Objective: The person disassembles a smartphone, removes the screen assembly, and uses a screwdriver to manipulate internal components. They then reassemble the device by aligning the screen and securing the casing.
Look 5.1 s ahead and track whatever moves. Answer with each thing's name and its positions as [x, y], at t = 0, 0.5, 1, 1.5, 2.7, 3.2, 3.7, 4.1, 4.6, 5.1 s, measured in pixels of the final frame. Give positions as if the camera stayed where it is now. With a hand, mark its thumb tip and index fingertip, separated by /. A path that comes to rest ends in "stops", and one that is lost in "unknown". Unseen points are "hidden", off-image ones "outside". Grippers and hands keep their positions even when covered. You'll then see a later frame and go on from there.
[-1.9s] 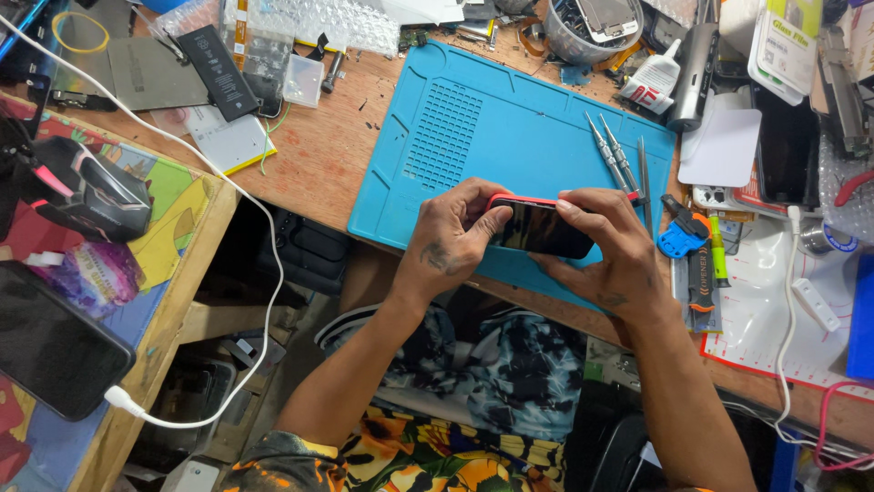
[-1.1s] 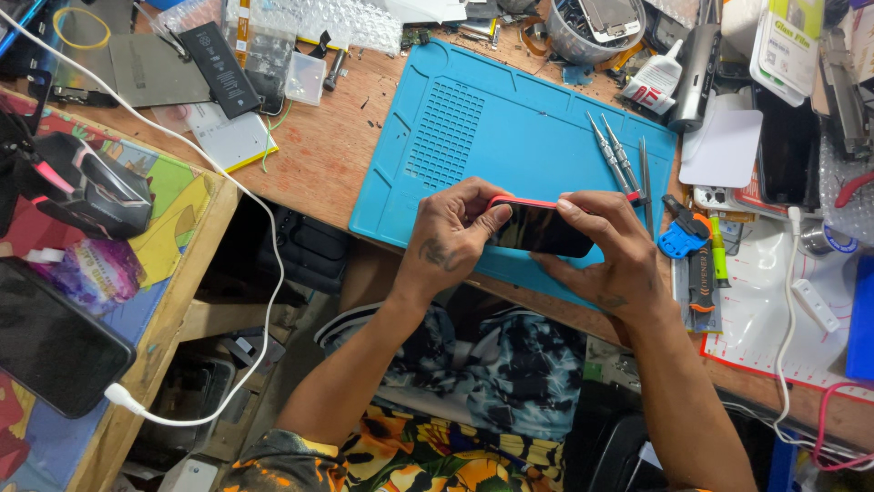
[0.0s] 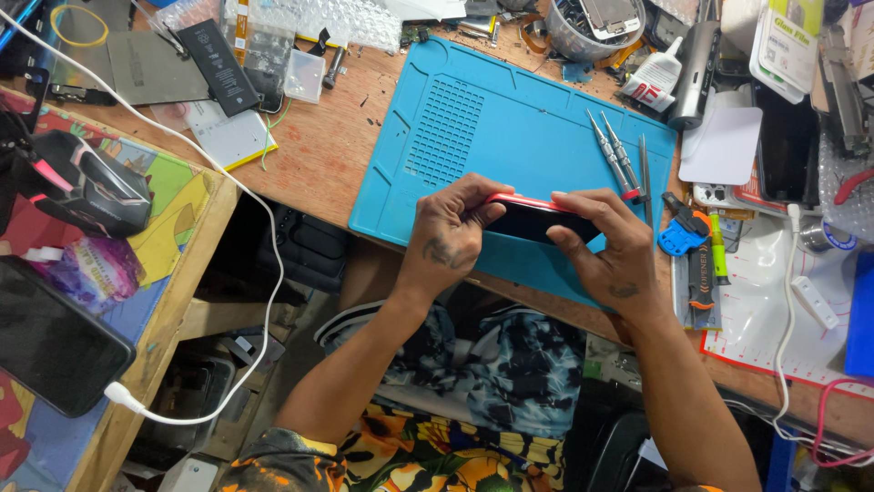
red smartphone: [542, 220] [540, 221] [539, 221] [537, 221] [539, 213] [541, 210] [538, 211] [528, 215] stops
left hand: [501, 203]/[514, 193] [498, 205]/[516, 199] [497, 206]/[513, 200] [500, 204]/[514, 199] [492, 198]/[505, 180] [491, 216]/[513, 181] [485, 211]/[512, 182] [520, 215]/[519, 194] stops
right hand: [547, 233]/[558, 196] [535, 222]/[537, 198] [524, 220]/[525, 202] [521, 218]/[524, 202] [546, 205]/[539, 187] [552, 196]/[546, 181] [548, 203]/[544, 186] [523, 218]/[523, 198] [529, 223]/[529, 204] [526, 223]/[528, 207]

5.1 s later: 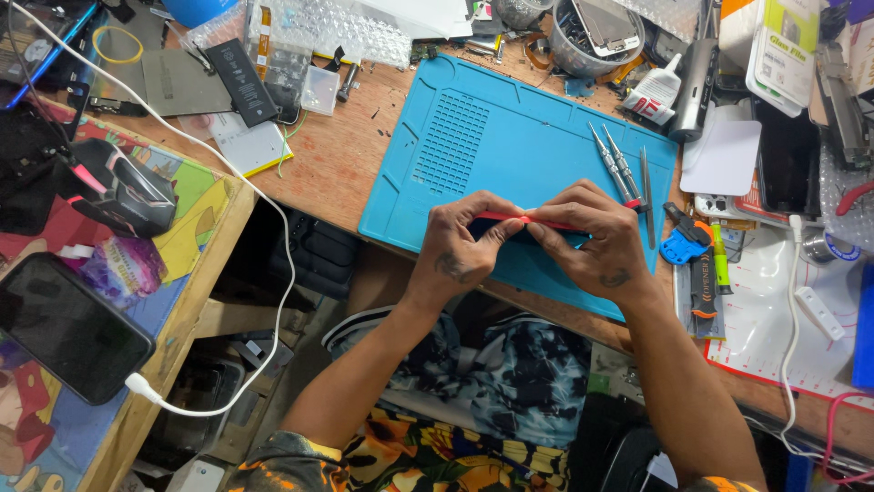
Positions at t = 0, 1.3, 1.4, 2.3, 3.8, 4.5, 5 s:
right hand: [530, 231]/[532, 215] [572, 242]/[562, 215] [576, 241]/[569, 215] [579, 236]/[570, 218] [569, 228]/[559, 209] [570, 224]/[560, 209] [538, 230]/[538, 210]

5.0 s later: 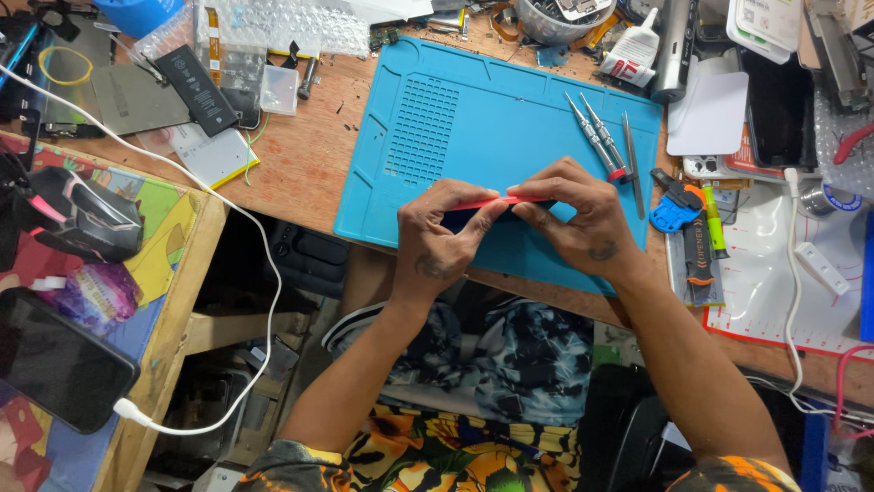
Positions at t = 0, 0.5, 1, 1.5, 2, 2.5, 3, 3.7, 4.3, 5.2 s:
red smartphone: [501, 209] [500, 210] [493, 199] [501, 191] [518, 195] [512, 212] [510, 215] [508, 208] [508, 189] [546, 216]
left hand: [501, 206]/[493, 196] [501, 206]/[493, 195] [493, 200]/[484, 184] [504, 213]/[479, 163] [498, 217]/[502, 190] [497, 219]/[506, 199] [505, 220]/[499, 200] [492, 209]/[486, 193] [484, 197]/[485, 179] [556, 217]/[547, 207]
right hand: [517, 214]/[515, 193] [515, 211]/[512, 192] [530, 208]/[525, 175] [550, 188]/[543, 175] [572, 159]/[548, 165] [529, 221]/[528, 194] [523, 221]/[520, 200] [549, 217]/[549, 191] [556, 198]/[562, 177] [547, 224]/[563, 200]

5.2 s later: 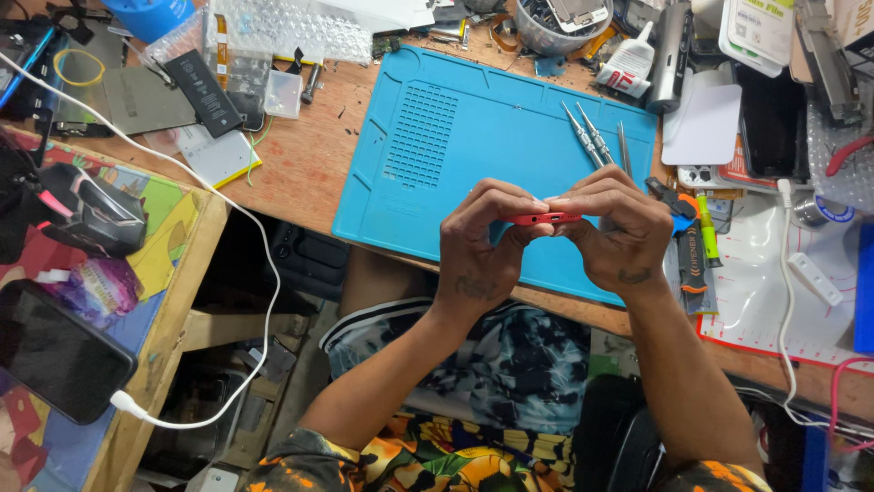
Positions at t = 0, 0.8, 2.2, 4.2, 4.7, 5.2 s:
red smartphone: [541, 219] [502, 187] [490, 185] [498, 178] [488, 185] [501, 205]
small dark screwdriver: hidden hidden hidden hidden outside [408, 72]
left hand: [551, 220]/[541, 210] [517, 229]/[511, 212] [498, 220]/[489, 207] [506, 253]/[505, 227] [497, 232]/[503, 222] [504, 234]/[514, 216]
right hand: [542, 227]/[558, 204] [524, 219]/[521, 201] [604, 176]/[608, 150] unknown

